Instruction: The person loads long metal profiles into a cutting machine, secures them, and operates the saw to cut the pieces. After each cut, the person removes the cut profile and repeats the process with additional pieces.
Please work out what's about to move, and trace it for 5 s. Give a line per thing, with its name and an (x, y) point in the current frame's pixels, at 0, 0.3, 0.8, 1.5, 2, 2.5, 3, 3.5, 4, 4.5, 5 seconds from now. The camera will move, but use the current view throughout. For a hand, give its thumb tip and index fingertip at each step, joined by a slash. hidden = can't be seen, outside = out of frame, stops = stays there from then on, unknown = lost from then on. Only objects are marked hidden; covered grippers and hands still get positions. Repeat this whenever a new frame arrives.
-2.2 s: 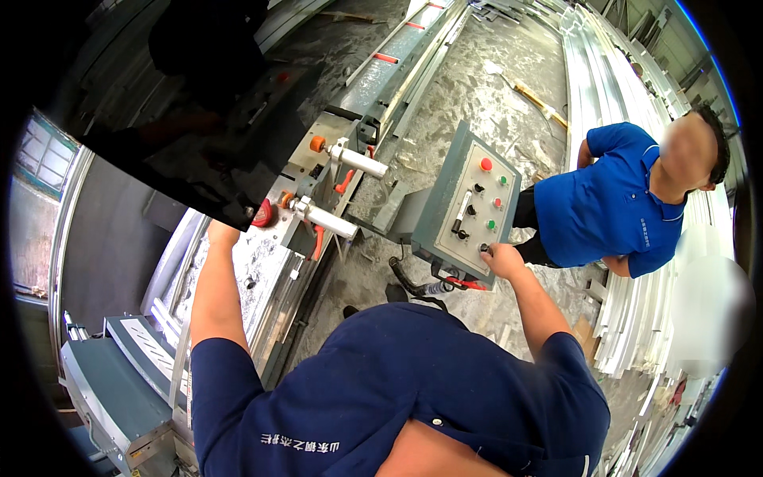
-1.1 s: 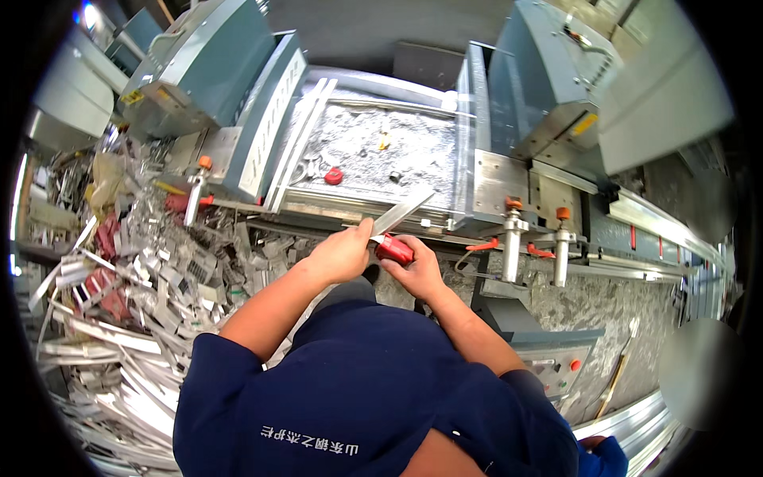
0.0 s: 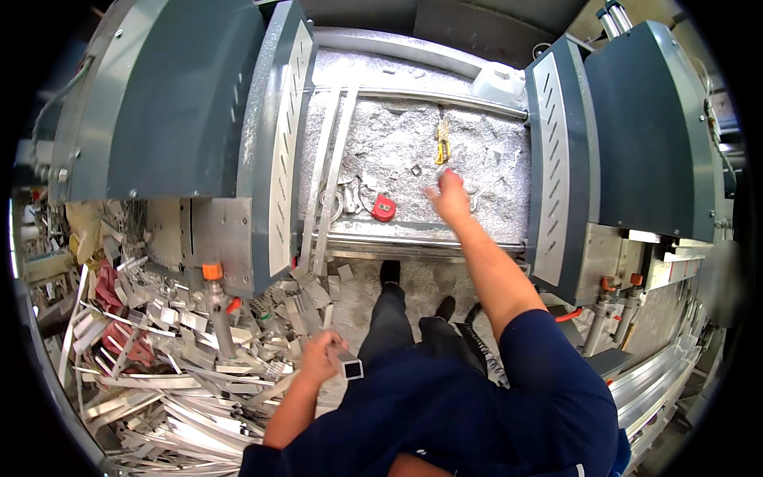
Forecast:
cut square aluminium tube: (342, 360) (321, 347) (419, 332) outside outside outside outside (488, 428) (493, 411) (546, 426) (559, 440)
red tape measure: (449, 179) (467, 183) stops
red tape measure: (384, 209) (382, 200) (429, 325) (457, 458) (466, 475) (463, 468) outside outside outside outside outside
left hand: (345, 342)/(335, 343) (341, 345)/(331, 350) (408, 334)/(394, 336) (520, 433)/(518, 418) (544, 425)/(542, 415) (532, 424)/(525, 423) (541, 406)/(541, 399) (575, 344)/(572, 321) (589, 334)/(586, 315) (627, 370)/(623, 349) (632, 369)/(631, 358)
right hand: (425, 194)/(441, 179) (377, 215)/(375, 206) (432, 304)/(425, 301) (460, 446)/(460, 440) (480, 460)/(472, 457) (479, 451)/(467, 448) (470, 463)/(458, 460) outside outside (486, 468)/(479, 467) (488, 469)/(480, 468)

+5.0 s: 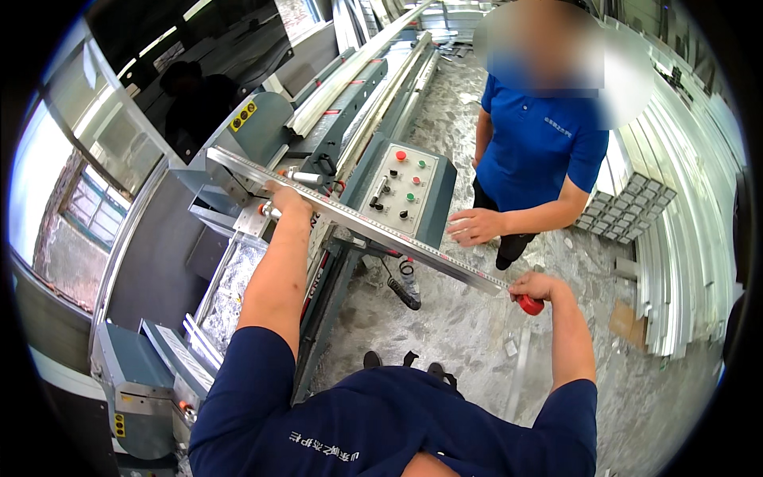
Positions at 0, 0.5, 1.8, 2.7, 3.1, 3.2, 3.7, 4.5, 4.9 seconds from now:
cut square aluminium tube: (352, 223) (349, 221) (363, 134) stops
red tape measure: (529, 303) (514, 330) hidden hidden (357, 313) (370, 314) (302, 272) (262, 230) (248, 217)
short aluminium offcut: (261, 169) (261, 169) (254, 183) outside hidden hidden hidden hidden hidden
left hand: (264, 184)/(282, 178) (287, 190)/(312, 188) (261, 199)/(265, 200) outside (302, 386)/(300, 389) (285, 363)/(283, 363) (280, 285)/(289, 289) (259, 230)/(251, 225) (254, 193)/(252, 187)
right hand: (508, 291)/(512, 301) (498, 319)/(500, 325) (420, 309)/(431, 314) (322, 308)/(334, 303) (336, 309)/(346, 300) (344, 310)/(357, 304) (290, 256)/(297, 263) (279, 225)/(287, 223) (307, 145)/(314, 147)

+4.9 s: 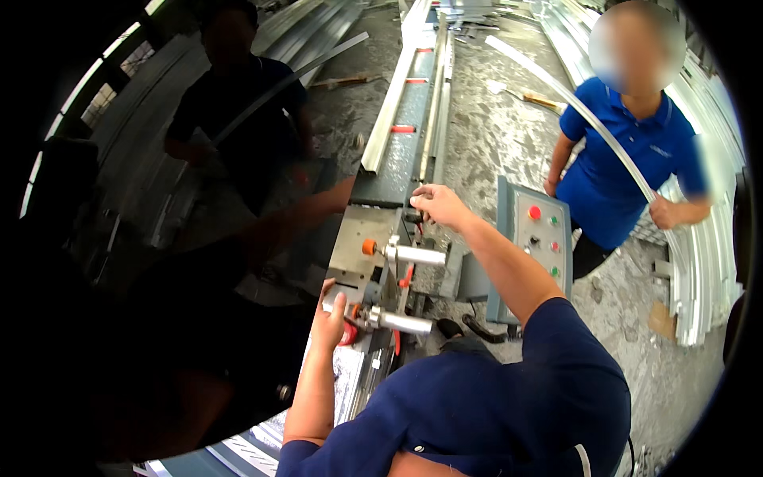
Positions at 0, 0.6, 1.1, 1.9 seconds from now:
bunch of long aluminium profiles: (398, 78) (392, 82) (385, 95) (386, 85)
left hand: (344, 293)/(333, 279) (341, 168)/(344, 187) (335, 163)/(346, 165) (321, 215)/(328, 219)
right hand: (411, 201)/(414, 199) (372, 163)/(382, 153) (374, 169)/(380, 155) (358, 222)/(363, 218)

